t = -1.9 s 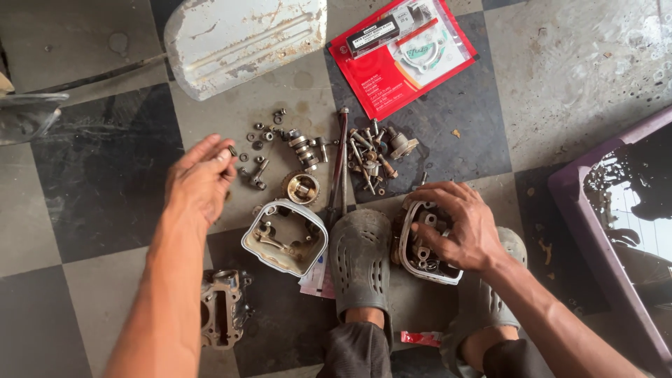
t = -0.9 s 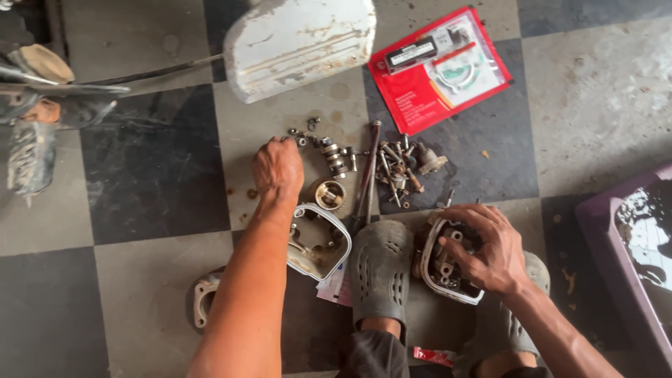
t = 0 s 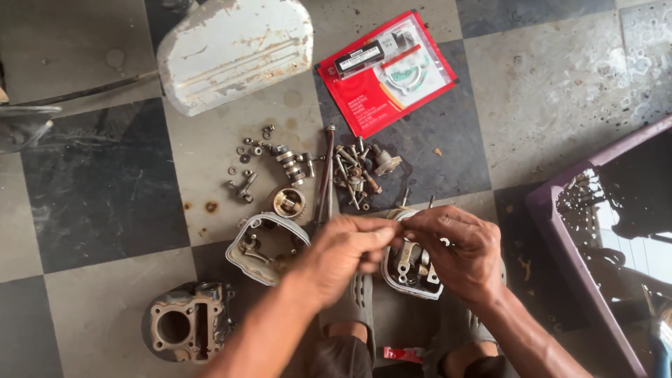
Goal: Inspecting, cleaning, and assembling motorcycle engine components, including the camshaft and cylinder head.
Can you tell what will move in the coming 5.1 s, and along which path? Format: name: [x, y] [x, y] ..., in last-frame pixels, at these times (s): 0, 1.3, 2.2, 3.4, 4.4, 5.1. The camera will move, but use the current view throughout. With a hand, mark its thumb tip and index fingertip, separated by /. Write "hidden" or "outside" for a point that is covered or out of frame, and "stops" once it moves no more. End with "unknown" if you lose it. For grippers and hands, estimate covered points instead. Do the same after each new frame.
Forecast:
round valve spring retainer: hidden hidden [472, 255] hidden [501, 248] [488, 243]
left hand: [383, 226]/[395, 229] [267, 140]/[265, 138] [463, 220]/[497, 220] [486, 244]/[474, 234] [496, 258]/[490, 237] [474, 244]/[478, 231]
right hand: [413, 232]/[409, 220] [448, 223]/[449, 219] [528, 228]/[522, 224] [524, 250]/[518, 248] [561, 244]/[555, 242] [555, 249]/[540, 234]

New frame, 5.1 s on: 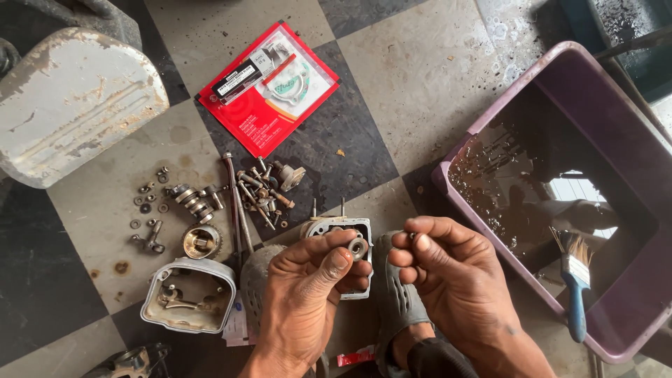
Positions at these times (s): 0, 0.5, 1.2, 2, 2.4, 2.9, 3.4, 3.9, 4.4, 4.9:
round valve spring retainer: [358, 249] [365, 253] [377, 260] hidden hidden hidden hidden hidden hidden hidden
left hand: [343, 255]/[350, 239] [349, 254]/[362, 241] [369, 260]/[374, 249] [364, 250]/[361, 229] [355, 268]/[347, 223] [350, 240]/[333, 213] [351, 241]/[331, 210] [351, 244]/[331, 212] [341, 311]/[302, 234] [333, 296]/[303, 233]
right hand: [425, 237]/[412, 225] [418, 243]/[409, 236] [386, 271]/[389, 266] [379, 269]/[377, 256] [372, 294]/[369, 289] [376, 288]/[375, 281] [347, 289]/[371, 276] [346, 283]/[369, 266] [350, 289]/[363, 261] [347, 283]/[354, 258]

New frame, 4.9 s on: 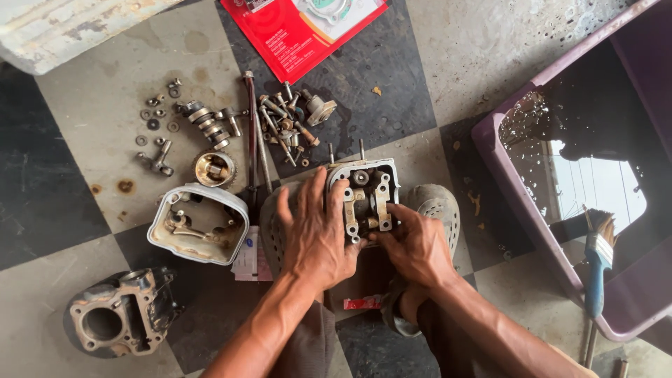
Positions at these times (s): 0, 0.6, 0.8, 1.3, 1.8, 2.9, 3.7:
left hand: [357, 245]/[337, 175] [346, 236]/[334, 175] [345, 238]/[332, 177] [345, 241]/[331, 180] [362, 243]/[371, 233] [363, 234]/[378, 213] [353, 245]/[374, 222]

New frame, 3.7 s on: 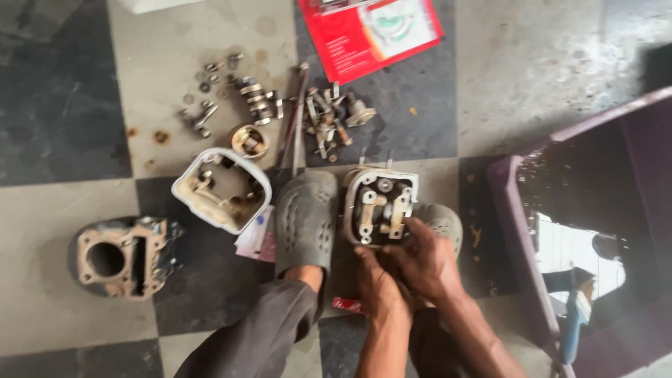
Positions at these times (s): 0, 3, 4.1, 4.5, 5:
aluminium cylinder head: [381, 208] outside [395, 189] [393, 198] [393, 191]
right hand: [390, 249]/[396, 223] outside [407, 219]/[409, 218] [418, 231]/[424, 224] [422, 231]/[423, 220]

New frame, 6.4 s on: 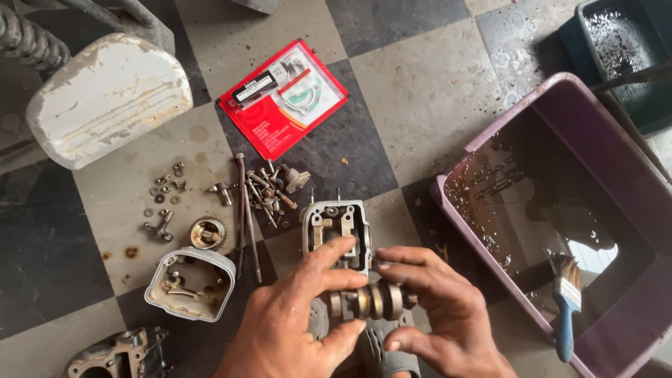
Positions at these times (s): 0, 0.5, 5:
steel camshaft: [368, 301] [375, 297] [387, 153]
left hand: [356, 325]/[346, 235] [365, 325]/[347, 246] [430, 141]/[397, 104]
right hand: [388, 335]/[385, 273] [438, 324]/[428, 271] [359, 206]/[361, 201]

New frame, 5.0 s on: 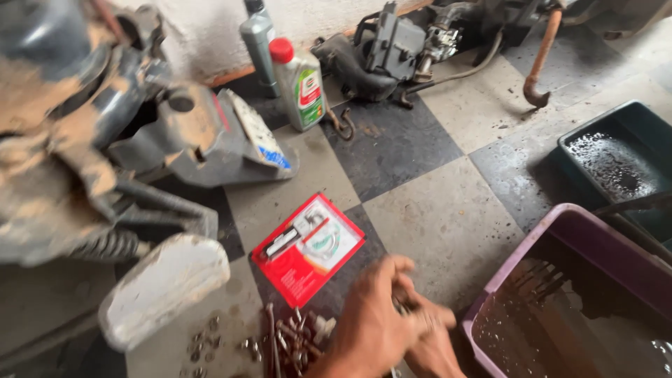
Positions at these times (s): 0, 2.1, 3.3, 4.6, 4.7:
steel camshaft: [404, 305] [431, 274] hidden hidden hidden
grey plastic oil bottle: [260, 53] hidden outside outside outside
black bottle cap: [254, 5] hidden outside hidden hidden
right hand: [386, 349]/[387, 339] [420, 283]/[420, 287] outside outside/[530, 360] outside

